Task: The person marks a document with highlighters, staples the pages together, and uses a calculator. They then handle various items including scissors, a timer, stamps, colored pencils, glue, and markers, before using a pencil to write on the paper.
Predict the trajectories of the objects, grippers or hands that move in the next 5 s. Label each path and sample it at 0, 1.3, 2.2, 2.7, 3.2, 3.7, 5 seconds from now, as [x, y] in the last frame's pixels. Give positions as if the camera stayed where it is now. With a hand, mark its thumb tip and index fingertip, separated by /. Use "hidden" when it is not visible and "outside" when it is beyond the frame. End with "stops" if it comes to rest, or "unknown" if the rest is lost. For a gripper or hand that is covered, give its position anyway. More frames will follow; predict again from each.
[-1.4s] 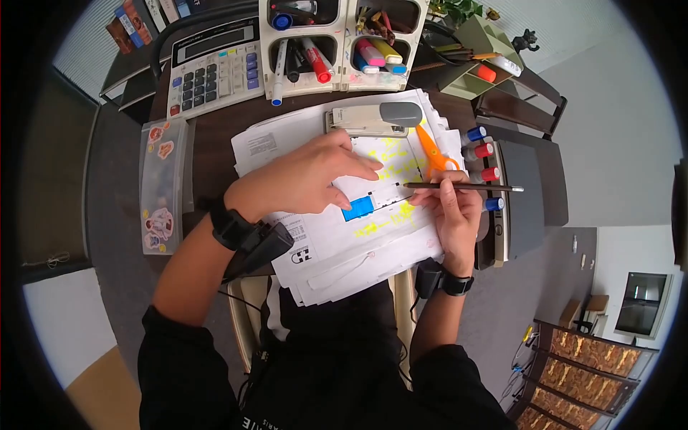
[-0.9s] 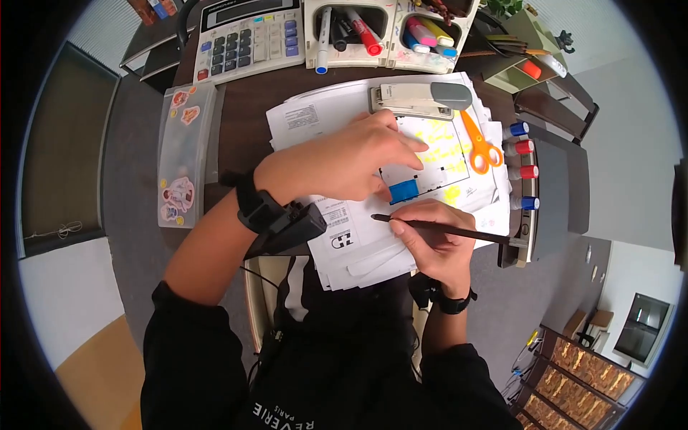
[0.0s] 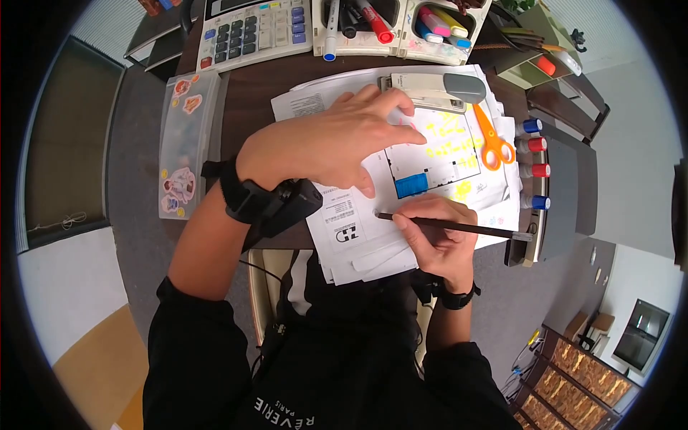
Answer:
black pencil: [456, 226] [458, 222] [461, 219] [463, 218] [471, 216] [471, 212] [478, 209]
right hand: [396, 218]/[404, 213] [400, 215]/[406, 208] [407, 208]/[414, 204] [408, 209]/[416, 205] [413, 205]/[422, 200] [415, 201]/[421, 197] [420, 200]/[426, 198]

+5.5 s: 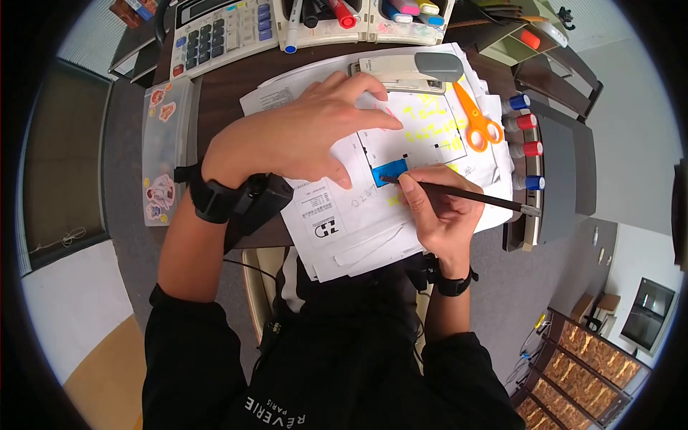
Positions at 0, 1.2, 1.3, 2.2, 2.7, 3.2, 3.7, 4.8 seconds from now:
black pencil: [462, 193] [476, 199] [473, 202] [463, 207] [468, 206] [458, 212] [435, 230] [456, 223]
right hand: [401, 183]/[407, 180] [419, 194]/[422, 183] [414, 195]/[420, 184] [407, 200]/[416, 195] [407, 195]/[415, 189] [411, 203]/[420, 198] [382, 223]/[390, 217] [434, 194]/[421, 182]

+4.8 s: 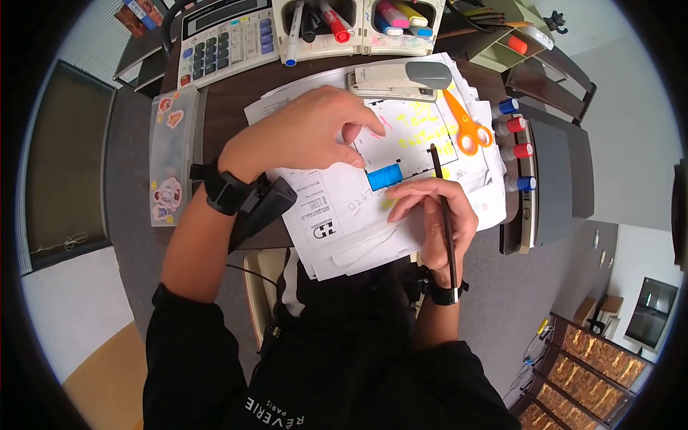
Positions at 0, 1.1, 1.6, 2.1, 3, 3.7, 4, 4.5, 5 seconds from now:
black pencil: [446, 220] [449, 192] [450, 192] [457, 197] [458, 199] [442, 215] [443, 214] [413, 242] [414, 237]
right hand: [425, 195]/[412, 183] [402, 193]/[411, 183] [400, 194]/[409, 182] [416, 191]/[417, 183] [428, 197]/[417, 190] [407, 206]/[410, 201] [406, 207]/[412, 202] [399, 235]/[400, 222] [400, 226]/[402, 217]

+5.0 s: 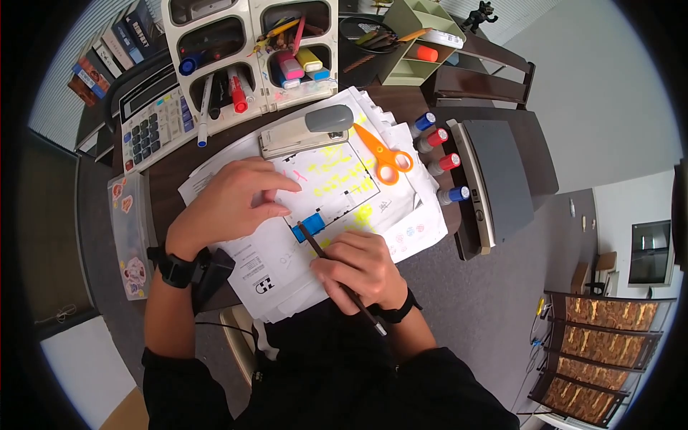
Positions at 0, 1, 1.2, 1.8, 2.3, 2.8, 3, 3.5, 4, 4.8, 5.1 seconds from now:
black pencil: [341, 279] [345, 276] [355, 278] [428, 219] [462, 218] [429, 222] [428, 201] [427, 203] [434, 205] [417, 223] [417, 223]
right hand: [327, 271]/[324, 265] [328, 269]/[324, 264] [334, 268]/[330, 263] [402, 211]/[397, 196] [440, 211]/[433, 206] [395, 211]/[390, 197] [395, 199]/[386, 191] [390, 201]/[383, 195] [395, 202]/[392, 197] [388, 205]/[385, 198] [389, 205]/[385, 197]

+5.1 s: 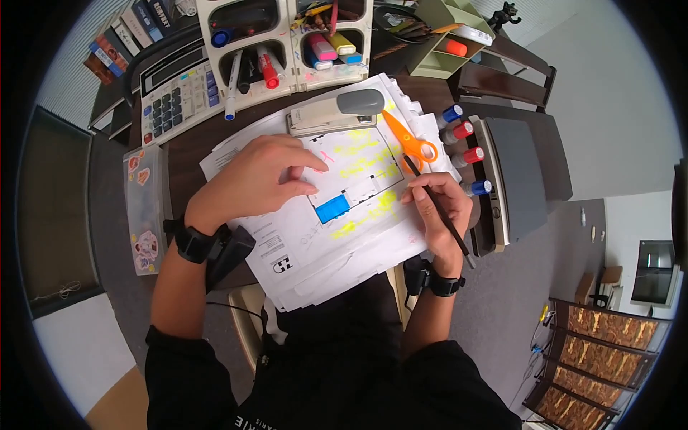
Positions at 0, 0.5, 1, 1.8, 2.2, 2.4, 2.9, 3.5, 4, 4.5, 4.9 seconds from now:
black pencil: [441, 211] [446, 212] [448, 212] [445, 215] [446, 215] [445, 215] [446, 215] [443, 207] [482, 191] [450, 216] [364, 231]
gray and white stapler: [335, 113] [335, 113] [335, 113] [343, 114] [337, 113] [336, 114] [351, 112] stops
left hand: [307, 193]/[319, 172] [311, 158]/[314, 150] [256, 118]/[255, 106] [318, 128]/[330, 96] [319, 131]/[320, 98] [319, 133]/[316, 103] [332, 133]/[331, 101] [325, 186]/[330, 179] [314, 173]/[318, 168] [320, 169]/[326, 168] [315, 171]/[330, 155]
right hand: [415, 191]/[412, 183] [433, 205]/[416, 192] [422, 194]/[417, 191] [426, 200]/[420, 199] [428, 199]/[421, 198] [427, 199]/[421, 199] [424, 198]/[418, 195] [423, 197]/[417, 190] [470, 184]/[448, 178] [463, 210]/[436, 242] [372, 252]/[387, 273]

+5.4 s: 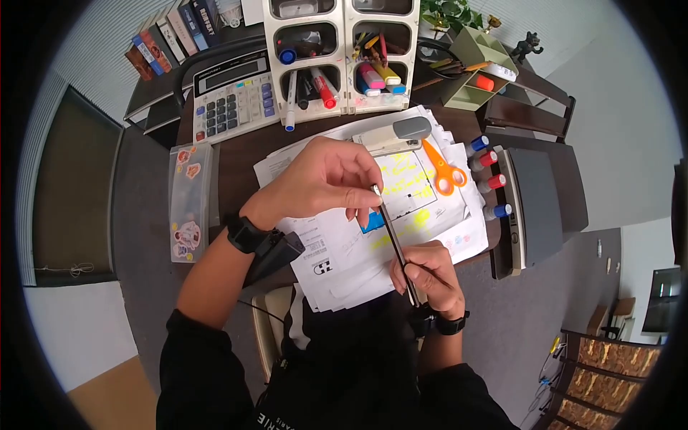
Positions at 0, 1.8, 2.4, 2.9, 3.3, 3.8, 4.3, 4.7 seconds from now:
black pencil: [396, 246] [461, 244] [464, 227] [462, 227] [460, 228] [459, 228] [460, 229] [469, 236]
right hand: [406, 271]/[408, 286] [448, 246]/[441, 237] [457, 224]/[441, 229] [451, 222]/[435, 232] [446, 224]/[433, 234] [446, 224]/[431, 238] [448, 227]/[434, 226] [457, 239]/[444, 234]

